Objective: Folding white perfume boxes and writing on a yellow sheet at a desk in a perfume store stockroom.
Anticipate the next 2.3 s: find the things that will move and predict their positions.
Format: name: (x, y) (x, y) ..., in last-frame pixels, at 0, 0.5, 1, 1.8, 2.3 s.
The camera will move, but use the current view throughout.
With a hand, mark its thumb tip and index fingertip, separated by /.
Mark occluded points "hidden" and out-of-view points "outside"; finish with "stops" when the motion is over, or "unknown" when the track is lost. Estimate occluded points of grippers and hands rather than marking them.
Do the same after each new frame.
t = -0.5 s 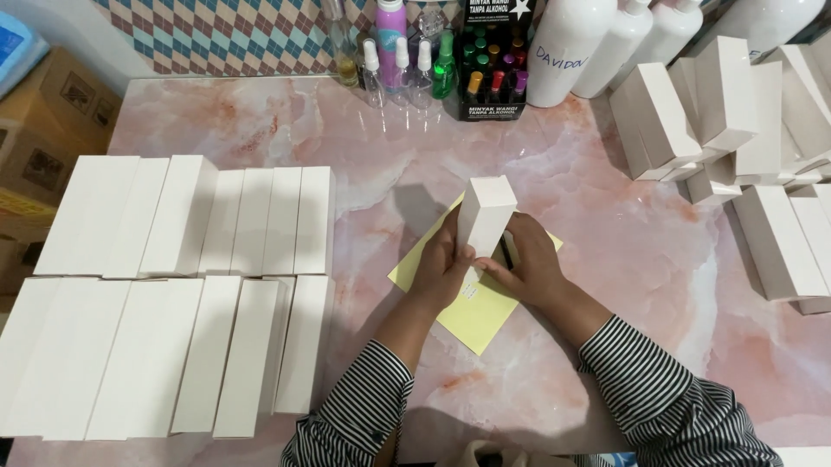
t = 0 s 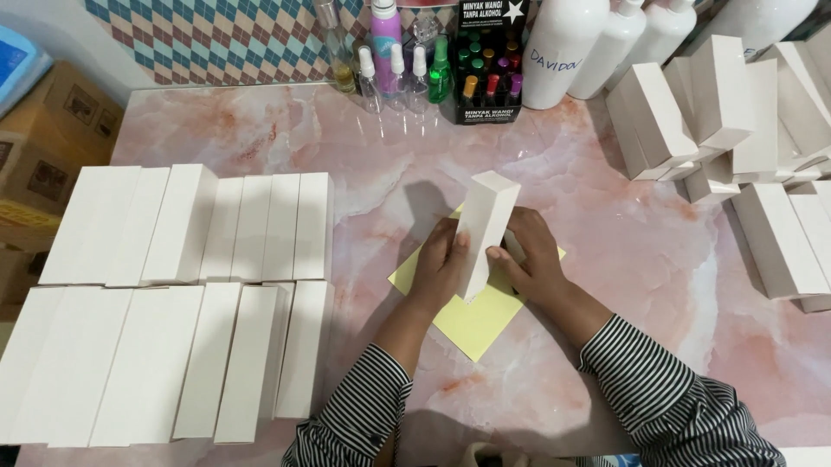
white perfume box: (484, 233) (471, 244) (480, 257) (480, 222) (454, 272)
left hand: (463, 232)/(478, 234) (453, 227)/(459, 202) (492, 258)/(478, 207) (413, 205)/(398, 188) (439, 211)/(453, 192)
right hand: (488, 249)/(492, 215) (475, 294)/(451, 243) (498, 243)/(513, 190) (501, 250)/(552, 209) (481, 280)/(461, 232)

